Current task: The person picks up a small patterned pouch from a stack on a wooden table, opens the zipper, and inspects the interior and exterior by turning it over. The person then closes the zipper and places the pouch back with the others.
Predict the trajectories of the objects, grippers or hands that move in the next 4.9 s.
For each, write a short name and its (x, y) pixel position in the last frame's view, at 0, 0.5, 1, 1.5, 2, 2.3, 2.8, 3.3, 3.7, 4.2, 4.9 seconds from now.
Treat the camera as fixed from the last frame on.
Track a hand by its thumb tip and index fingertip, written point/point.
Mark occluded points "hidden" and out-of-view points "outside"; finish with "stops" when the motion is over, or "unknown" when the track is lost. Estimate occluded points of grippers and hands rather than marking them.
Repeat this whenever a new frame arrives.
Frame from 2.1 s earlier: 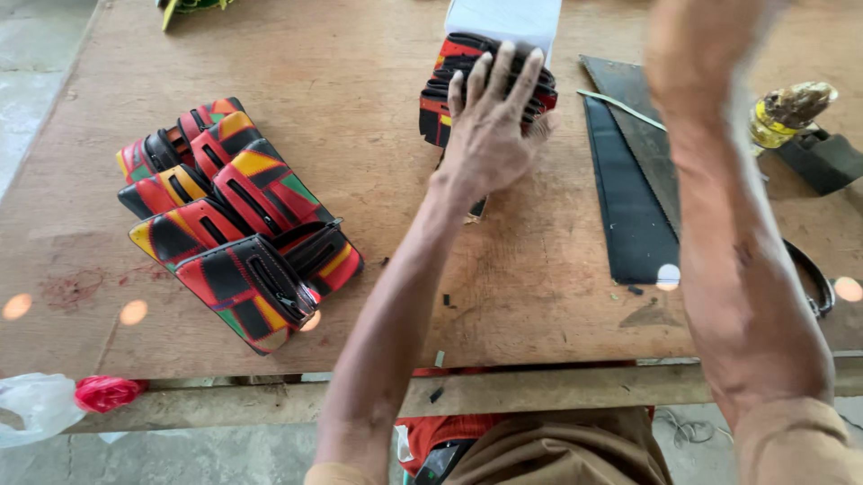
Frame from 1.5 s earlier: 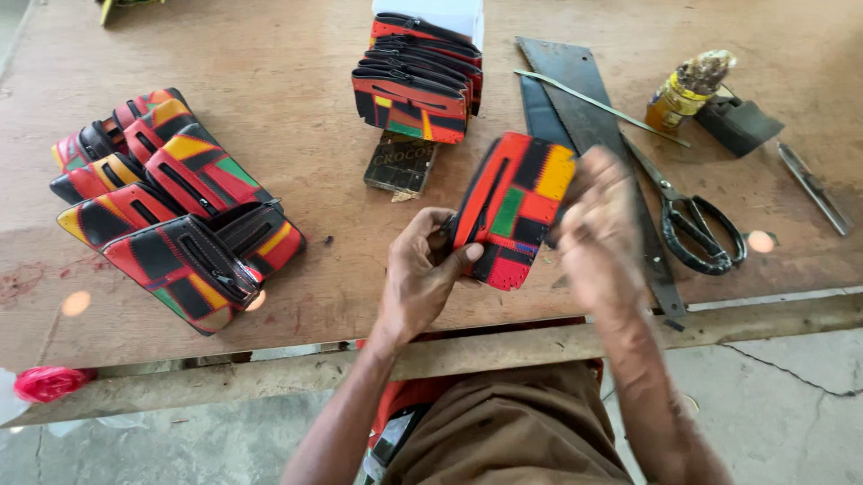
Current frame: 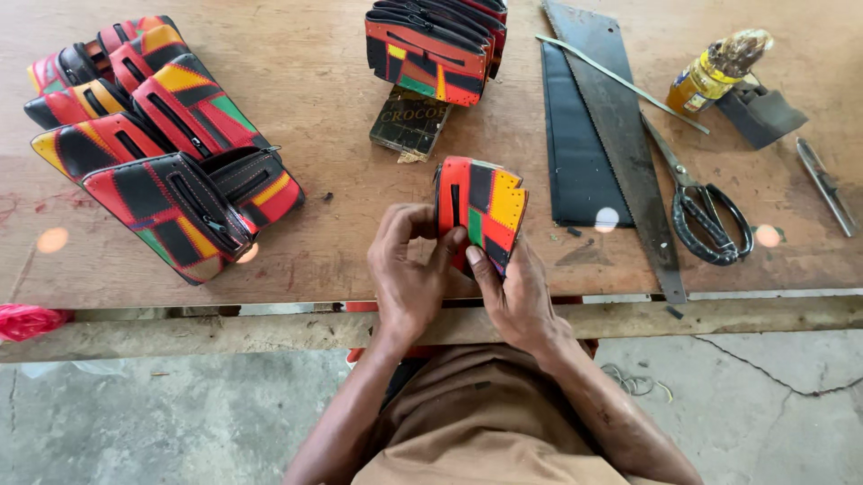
small red, black and yellow patchwork zipper pouch: (479, 216) (473, 276) (507, 350) (493, 250) (495, 273) (494, 274) (488, 271) (503, 282) (504, 276) (493, 266) (489, 273)
left hand: (463, 235)/(442, 210) (443, 267)/(468, 249) (460, 323)/(491, 323) (493, 252)/(501, 224) (485, 275)/(499, 254) (484, 284)/(498, 267) (487, 269)/(495, 245) (490, 282)/(502, 266) (490, 269)/(502, 256) (483, 253)/(495, 247) (482, 273)/(479, 234)
right hand: (475, 258)/(478, 229) (514, 281)/(475, 246) (525, 291)/(514, 295) (511, 253)/(505, 219) (519, 275)/(517, 259) (517, 282)/(519, 267) (509, 268)/(506, 242) (524, 278)/(510, 273) (522, 263)/(523, 261) (505, 255)/(520, 251) (502, 279)/(510, 261)

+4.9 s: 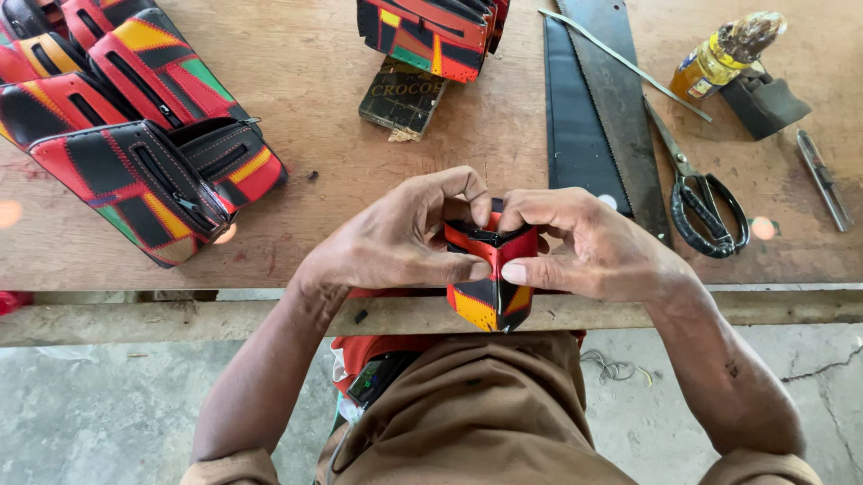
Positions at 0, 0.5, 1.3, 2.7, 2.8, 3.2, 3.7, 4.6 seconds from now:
small red, black and yellow patchwork zipper pouch: (491, 271) (487, 261) (483, 252) (491, 245) (488, 267) (477, 279) (477, 244) (483, 260)
left hand: (484, 271)/(481, 228) (482, 260)/(471, 216) (476, 249)/(461, 201) (427, 244)/(438, 249) (423, 247)/(426, 238) (455, 289)/(460, 223) (469, 261)/(474, 241) (468, 274)/(467, 268)
right hand: (505, 277)/(513, 257) (495, 255)/(507, 243) (498, 241)/(494, 235) (501, 280)/(501, 245) (508, 300)/(504, 263) (501, 293)/(494, 251) (494, 271)/(498, 239) (502, 270)/(514, 262)

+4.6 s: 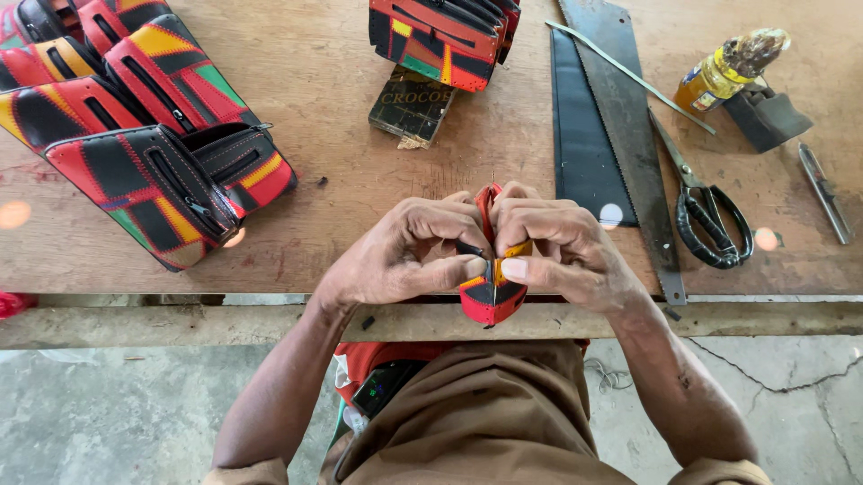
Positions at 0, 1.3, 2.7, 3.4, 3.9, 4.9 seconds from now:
small red, black and yellow patchwork zipper pouch: (492, 263) (492, 254) (499, 251) (503, 248) (509, 247) (509, 243)
left hand: (477, 276)/(475, 270) (472, 271)/(474, 264) (480, 257)/(485, 251) (481, 255)/(497, 247) (493, 256)/(512, 233) (498, 259)/(504, 250)
right hand: (511, 272)/(521, 265) (502, 283)/(502, 263) (504, 260)/(511, 243) (510, 273)/(517, 242) (514, 261)/(538, 244) (521, 266)/(527, 257)

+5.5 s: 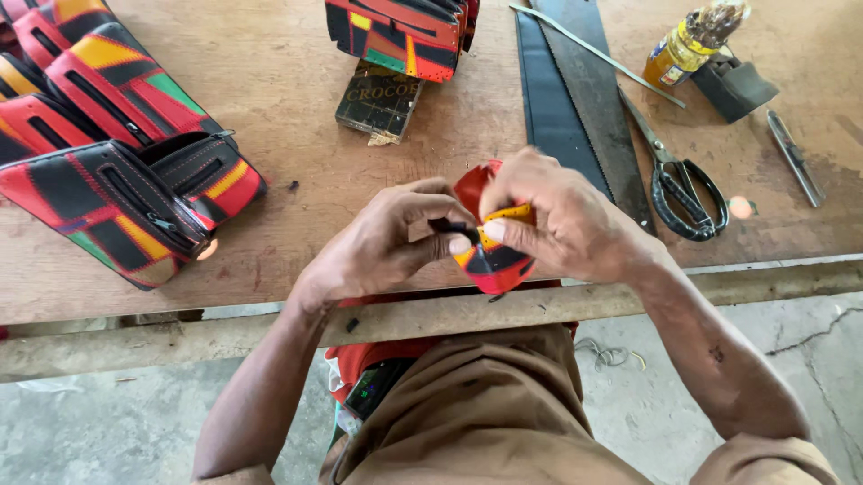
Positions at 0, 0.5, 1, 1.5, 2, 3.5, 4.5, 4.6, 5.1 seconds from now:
small red, black and yellow patchwork zipper pouch: (491, 233) (482, 213) (471, 208) (471, 204) (482, 212) (502, 289) (518, 293) (520, 289) (509, 270)
left hand: (469, 243)/(473, 227) (453, 246)/(467, 235) (473, 257)/(479, 232) (477, 246)/(481, 230) (472, 262)/(484, 230) (495, 273)/(495, 251) (510, 271)/(496, 266) (513, 267)/(501, 261) (491, 254)/(497, 238)
right hand: (490, 229)/(499, 208) (505, 244)/(547, 224) (497, 244)/(531, 216) (491, 228)/(519, 203) (496, 259)/(552, 228) (520, 285)/(518, 255) (541, 272)/(556, 262) (538, 267)/(553, 259) (525, 259)/(532, 242)

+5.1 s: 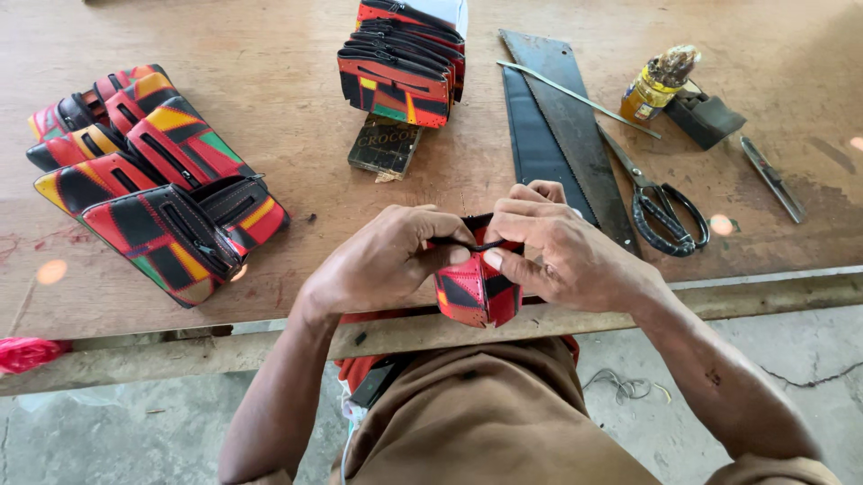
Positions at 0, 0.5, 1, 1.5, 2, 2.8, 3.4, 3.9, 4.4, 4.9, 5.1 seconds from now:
small red, black and yellow patchwork zipper pouch: (479, 275) (480, 282) (488, 250) (478, 228) (473, 223) (475, 248) (475, 277) (478, 280) (477, 272) (485, 276) (485, 274)
left hand: (461, 261)/(467, 248) (461, 283)/(478, 257) (474, 262)/(477, 240) (452, 245)/(467, 237) (475, 264)/(479, 253) (482, 263)/(470, 251) (464, 270)/(469, 273) (466, 280)/(469, 277) (465, 271)/(463, 269) (473, 275)/(480, 267) (477, 267)/(482, 261)
right hand: (491, 265)/(498, 251) (495, 279)/(501, 254) (497, 247)/(504, 207) (503, 255)/(502, 232) (497, 244)/(502, 229) (486, 261)/(495, 240) (493, 268)/(498, 267) (488, 281)/(501, 274) (481, 281)/(498, 268) (491, 273)/(493, 261) (492, 264)/(496, 255)

